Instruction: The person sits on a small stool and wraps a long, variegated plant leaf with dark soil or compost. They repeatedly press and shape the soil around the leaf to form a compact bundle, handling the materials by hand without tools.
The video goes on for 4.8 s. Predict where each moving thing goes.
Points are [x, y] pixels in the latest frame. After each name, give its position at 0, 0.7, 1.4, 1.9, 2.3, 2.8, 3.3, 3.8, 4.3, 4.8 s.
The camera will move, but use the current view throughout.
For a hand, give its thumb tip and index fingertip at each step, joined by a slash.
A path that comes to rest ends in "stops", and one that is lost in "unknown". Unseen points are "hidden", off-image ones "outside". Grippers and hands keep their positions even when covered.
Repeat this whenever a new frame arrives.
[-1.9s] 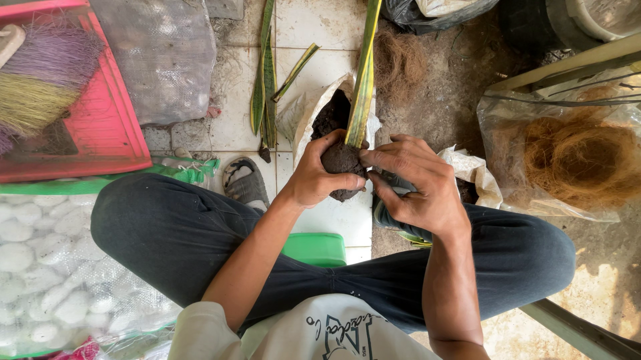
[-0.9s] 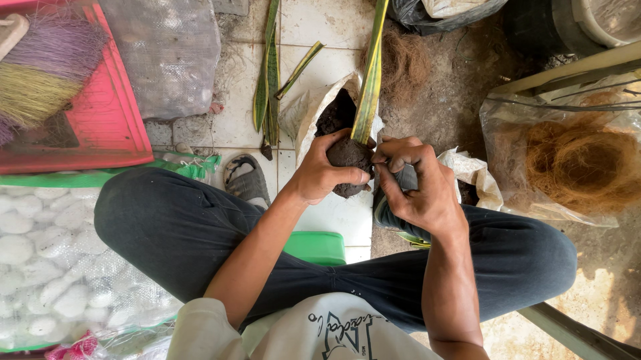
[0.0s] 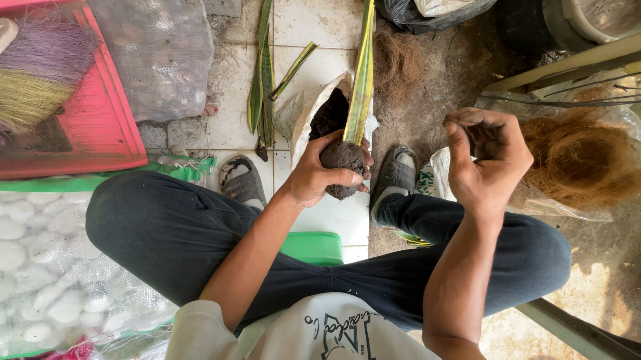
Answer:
soil ball with variegated leaf: [344, 156] [348, 159] [352, 161] [355, 166] [351, 166] [343, 162] [342, 168] [339, 167] [333, 158] [330, 159]
left hand: [357, 180]/[366, 146] [363, 192]/[369, 145] [363, 190]/[374, 150] [364, 196]/[376, 156] [359, 200]/[376, 154] [354, 195]/[368, 145] [349, 201]/[368, 150] [348, 196]/[370, 146] [335, 145]/[351, 134] [338, 148]/[347, 138]
right hand: [454, 124]/[463, 121] [384, 180]/[375, 161] [390, 165]/[396, 158] [427, 138]/[433, 146] [477, 112]/[490, 101] [372, 179]/[373, 162] [370, 187]/[373, 171] [362, 185]/[367, 171] [354, 181]/[352, 162] [344, 186]/[348, 163]

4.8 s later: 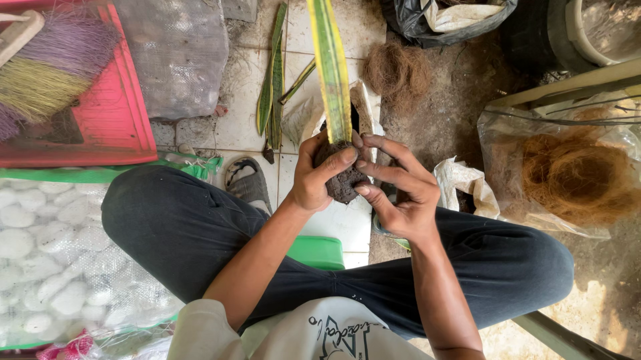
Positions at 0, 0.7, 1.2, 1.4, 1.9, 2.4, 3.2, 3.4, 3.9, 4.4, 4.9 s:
soil ball with variegated leaf: [340, 164] [338, 167] [338, 166] [337, 166] [339, 168] [341, 165] [354, 170] [354, 170] [357, 166] [359, 164] [352, 162]
left hand: [349, 153]/[357, 144] [338, 153]/[354, 148] [348, 160]/[355, 156] [349, 162]/[355, 157] [353, 160]/[355, 157] [354, 150]/[355, 158] [367, 209]/[373, 165] [365, 206]/[370, 169] [369, 202]/[377, 165] [368, 201]/[380, 164] [358, 195]/[373, 161]
right hand: [353, 190]/[358, 168] [354, 194]/[360, 166] [349, 198]/[356, 174] [349, 199]/[356, 177] [366, 188]/[372, 180] [359, 185]/[367, 178] [372, 195]/[393, 183] [372, 194]/[395, 188] [375, 186]/[401, 192] [379, 178]/[397, 192] [470, 149]/[505, 158]

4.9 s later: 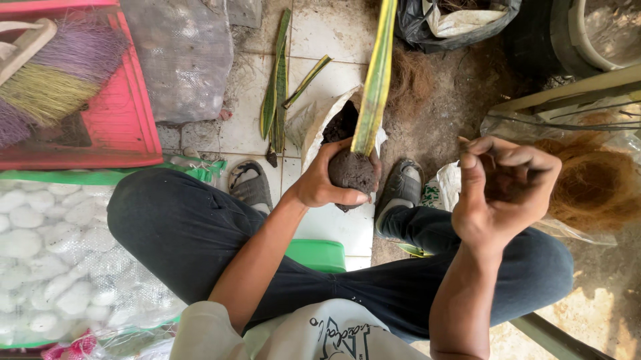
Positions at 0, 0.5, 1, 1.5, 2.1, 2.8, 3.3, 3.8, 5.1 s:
soil ball with variegated leaf: [354, 166] [347, 166] [354, 168] [356, 169] [360, 172] [367, 175] [355, 173] [348, 170] [326, 162]
left hand: [360, 199]/[375, 165] [358, 197]/[372, 156] [364, 211]/[379, 154] [369, 207]/[381, 149] [372, 211]/[389, 164] [370, 210]/[391, 169] [351, 202]/[379, 164] [347, 200]/[375, 158] [332, 173]/[348, 147]
right hand: [471, 153]/[506, 163] [492, 127]/[507, 120] [376, 200]/[381, 173] [375, 192]/[377, 188] [387, 181]/[386, 181] [399, 175]/[400, 178] [451, 157]/[454, 152] [518, 125]/[525, 126] [364, 197]/[346, 184]

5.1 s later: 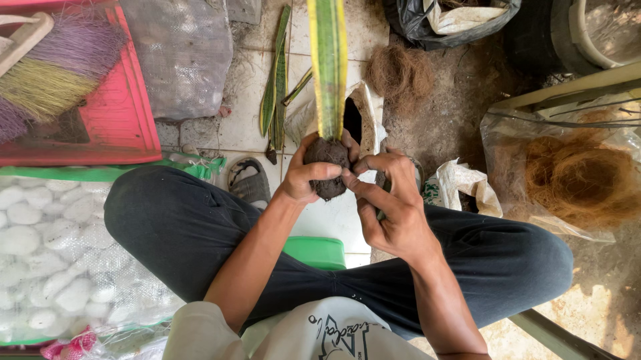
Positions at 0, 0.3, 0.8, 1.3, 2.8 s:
soil ball with variegated leaf: [327, 159] [329, 157] [328, 156] [338, 162] [342, 154]
left hand: [333, 170]/[349, 144] [329, 166]/[345, 137] [333, 160]/[343, 139] [353, 160]/[354, 151] [342, 128]/[348, 129]
right hand: [365, 195]/[347, 181] [352, 191]/[358, 163] [336, 184]/[345, 156] [369, 146]/[364, 119] [341, 167]/[356, 123]

